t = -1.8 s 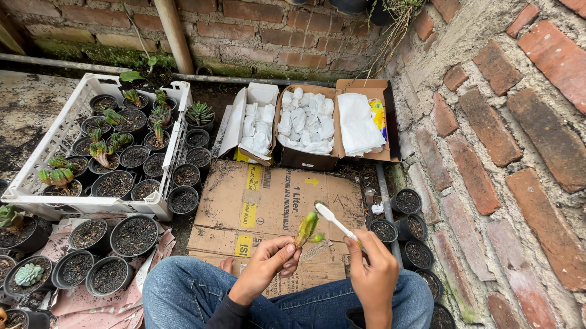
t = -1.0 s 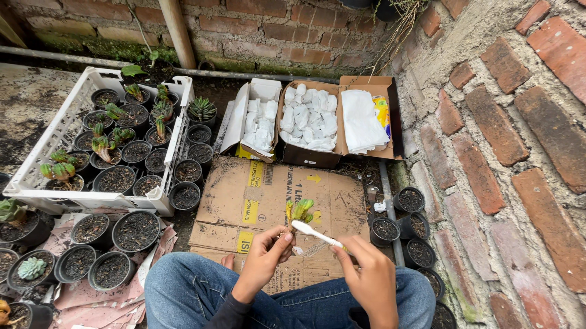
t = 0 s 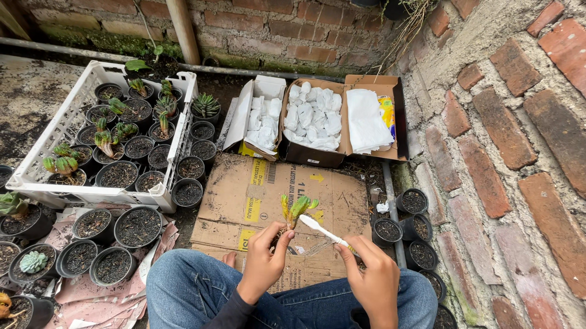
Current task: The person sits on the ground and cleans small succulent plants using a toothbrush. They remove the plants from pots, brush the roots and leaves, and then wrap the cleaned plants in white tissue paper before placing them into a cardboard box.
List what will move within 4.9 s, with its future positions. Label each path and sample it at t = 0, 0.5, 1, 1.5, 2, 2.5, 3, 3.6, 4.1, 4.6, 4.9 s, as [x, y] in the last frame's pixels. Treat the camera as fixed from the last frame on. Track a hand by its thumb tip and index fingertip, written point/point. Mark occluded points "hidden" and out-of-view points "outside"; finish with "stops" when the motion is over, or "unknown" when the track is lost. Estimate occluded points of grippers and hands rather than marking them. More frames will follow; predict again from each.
small green succulent: [296, 211] [295, 211] [293, 211] [296, 212] [297, 215] [296, 213] [295, 213] [297, 214] [295, 213] [310, 232] [317, 243]
white toothbrush: [333, 237] [330, 239] [330, 238] [335, 235] [330, 238] [329, 239] [333, 235] [331, 237] [340, 236] [354, 229] [348, 227]
left hand: [291, 232]/[290, 237] [291, 231]/[292, 239] [287, 229]/[288, 242] [286, 230]/[285, 246] [287, 234]/[286, 248] [285, 232]/[283, 247] [286, 231]/[284, 246] [288, 232]/[285, 248] [285, 231]/[283, 246] [294, 247]/[288, 261] [299, 252]/[294, 268]
right hand: [340, 245]/[341, 246] [338, 248]/[338, 245] [337, 248]/[337, 243] [341, 244]/[342, 236] [336, 245]/[335, 240] [337, 247]/[335, 243] [340, 243]/[338, 241] [341, 245]/[341, 241] [343, 243]/[343, 237] [357, 236]/[352, 234] [336, 242]/[331, 232]

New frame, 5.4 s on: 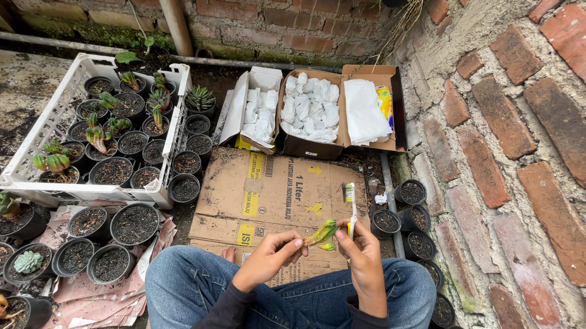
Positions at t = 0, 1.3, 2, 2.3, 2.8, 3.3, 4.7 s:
small green succulent: [321, 234] [310, 220] [309, 219] [308, 215] [309, 216] [308, 218] [307, 226]
white toothbrush: [353, 218] [335, 231] [333, 228] [325, 239] [331, 237] [350, 230] [346, 239]
left hand: [302, 239]/[306, 256] [297, 232]/[297, 245] [296, 233]/[296, 245] [291, 229]/[294, 240] [293, 231]/[293, 245] [292, 231]/[294, 244] [289, 236]/[284, 253]
right hand: [338, 232]/[336, 225] [343, 236]/[344, 238] [339, 233]/[342, 235] [333, 242]/[333, 244] [337, 241]/[337, 242] [355, 234]/[349, 231] [352, 241]/[346, 238]

